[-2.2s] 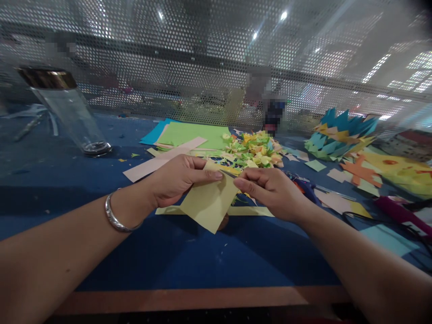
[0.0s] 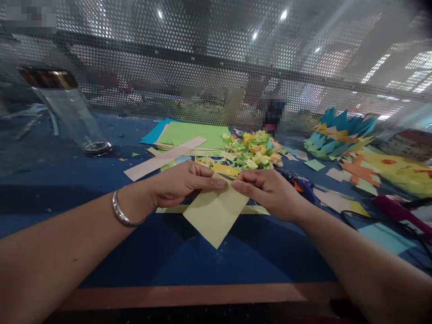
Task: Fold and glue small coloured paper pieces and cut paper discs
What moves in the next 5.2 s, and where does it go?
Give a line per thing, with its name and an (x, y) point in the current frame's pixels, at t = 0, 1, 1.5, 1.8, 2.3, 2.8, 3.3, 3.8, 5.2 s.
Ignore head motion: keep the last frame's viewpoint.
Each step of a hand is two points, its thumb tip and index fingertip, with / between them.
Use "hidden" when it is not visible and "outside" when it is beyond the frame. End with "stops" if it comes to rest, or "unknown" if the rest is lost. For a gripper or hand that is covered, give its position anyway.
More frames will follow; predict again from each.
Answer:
pale yellow paper sheet: (216, 210) (180, 197) (157, 184) stops
small dark scissors: (232, 179) (239, 174) (249, 178) (248, 181) (247, 182) (246, 184) hidden hidden hidden
thin yellow paper strip: hidden (200, 169) hidden hidden hidden (221, 172) (229, 172) (235, 180) (231, 179)
left hand: (230, 185)/(228, 191) (201, 184)/(193, 188) unknown
right hand: (232, 183)/(245, 198) (236, 174)/(251, 189) (237, 178)/(250, 185) (239, 182)/(251, 187) (241, 185)/(249, 186) (238, 188)/(249, 189) (241, 173)/(239, 165) (245, 177)/(233, 173) (231, 178)/(234, 172)

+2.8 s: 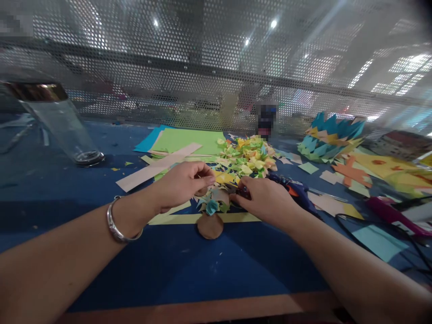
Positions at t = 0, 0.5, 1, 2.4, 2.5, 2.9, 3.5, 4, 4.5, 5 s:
thin yellow paper strip: (215, 181) (222, 182) (229, 189) (224, 188) (224, 189) (225, 189) (226, 189) (214, 173) (217, 179) (226, 186)
thin blue quilling tool: hidden hidden hidden hidden hidden hidden hidden hidden (236, 171) (247, 172)
left hand: (220, 178)/(213, 184) (227, 174)/(218, 183) (227, 181)/(225, 187) (231, 196)/(233, 204) (232, 195)/(232, 204) (232, 196)/(232, 206) (230, 195)/(227, 202) (218, 170)/(214, 176) (223, 178)/(217, 187) (231, 191)/(226, 201)
right hand: (234, 195)/(245, 196) (234, 182)/(233, 173) (238, 187)/(226, 183) (224, 188)/(228, 181) (225, 189)/(228, 178) (225, 187)/(228, 180) (231, 182)/(232, 177) (247, 186)/(246, 188) (243, 179)/(246, 181) (231, 181)/(234, 183)

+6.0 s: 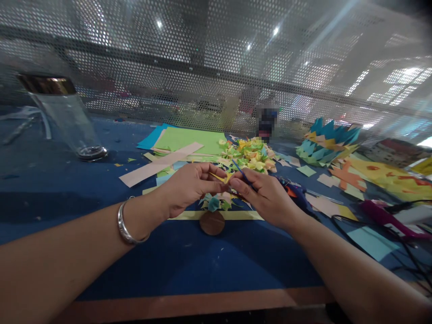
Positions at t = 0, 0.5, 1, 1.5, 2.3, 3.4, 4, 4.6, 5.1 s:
thin yellow paper strip: (219, 178) (222, 188) (221, 197) (218, 202) (219, 193) (219, 190) stops
thin blue quilling tool: (242, 174) (231, 187) (232, 193) (231, 198) (227, 194) stops
left hand: (231, 189)/(227, 180) (229, 192)/(224, 189) (229, 185)/(222, 197) (226, 196)/(221, 205) (222, 195)/(220, 193) (221, 192)/(220, 187) (219, 196)/(218, 187) (222, 194)/(218, 182) (221, 195)/(220, 179)
right hand: (231, 181)/(239, 193) (229, 190)/(235, 202) (229, 197)/(239, 208) (227, 200)/(235, 211) (228, 198)/(233, 205) (228, 200)/(232, 204) stops

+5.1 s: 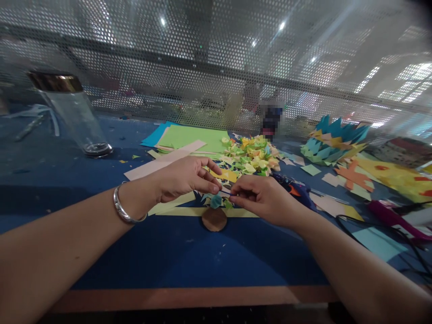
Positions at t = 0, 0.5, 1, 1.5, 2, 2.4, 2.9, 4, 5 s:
thin yellow paper strip: (219, 185) (219, 185) (211, 167) (216, 169) (217, 170) (218, 171) (221, 175) (221, 170) (231, 181)
thin blue quilling tool: (229, 190) (229, 188) (234, 179) (230, 178) (230, 180) (230, 181) (231, 183) (236, 184) hidden
left hand: (223, 192)/(222, 176) (224, 189)/(224, 168) (214, 169)/(209, 150) (217, 170)/(212, 152) (217, 173)/(213, 154) (217, 174)/(214, 155) (225, 180)/(220, 158) (226, 172)/(217, 164) (221, 181)/(223, 169)
right hand: (231, 199)/(233, 201) (232, 195)/(234, 200) (236, 188)/(243, 193) (235, 186)/(239, 194) (235, 188)/(238, 195) (235, 188)/(237, 195) (234, 188)/(239, 196) (238, 187)/(244, 191) (236, 181)/(235, 183)

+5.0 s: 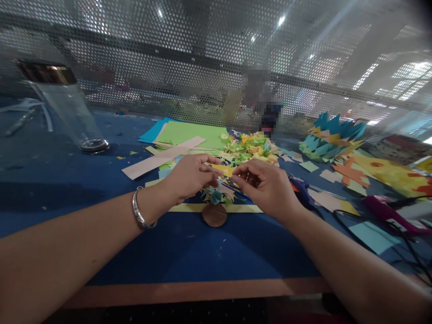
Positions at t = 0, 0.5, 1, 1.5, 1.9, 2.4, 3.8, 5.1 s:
light blue folded paper flower: (215, 196) (217, 195) (218, 171) (222, 171) (222, 174) (224, 169) (224, 175) (231, 179)
left hand: (221, 177)/(223, 165) (215, 194)/(224, 190) (225, 172)/(223, 171) (220, 175)/(226, 154) (222, 178)/(230, 155) (224, 173)/(226, 151) (224, 177)/(233, 155) (231, 181)/(231, 170)

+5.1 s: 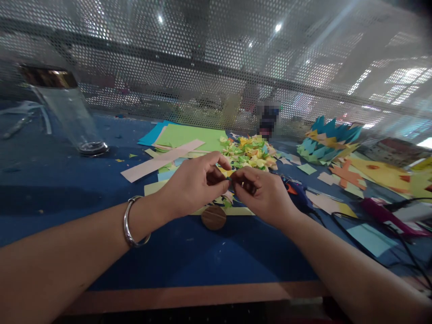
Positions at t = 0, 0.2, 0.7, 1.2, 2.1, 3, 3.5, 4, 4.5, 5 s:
light blue folded paper flower: (230, 182) (230, 182) (231, 182) (231, 186) (230, 185) (222, 207) (225, 198) (234, 179) stops
left hand: (230, 184)/(231, 173) (234, 183)/(230, 172) (230, 185)/(232, 181) (227, 187)/(228, 187) (225, 184)/(226, 182) (222, 205)/(224, 200) (230, 190)/(229, 181) (223, 173)/(226, 172) (223, 182)/(231, 177) (223, 181)/(230, 180)
right hand: (236, 186)/(233, 186) (234, 185)/(231, 185) (235, 186)/(234, 184) (234, 188)/(233, 186) (236, 188)/(234, 186) (228, 209)/(224, 203) (230, 204)/(227, 197) (239, 185)/(237, 178) stops

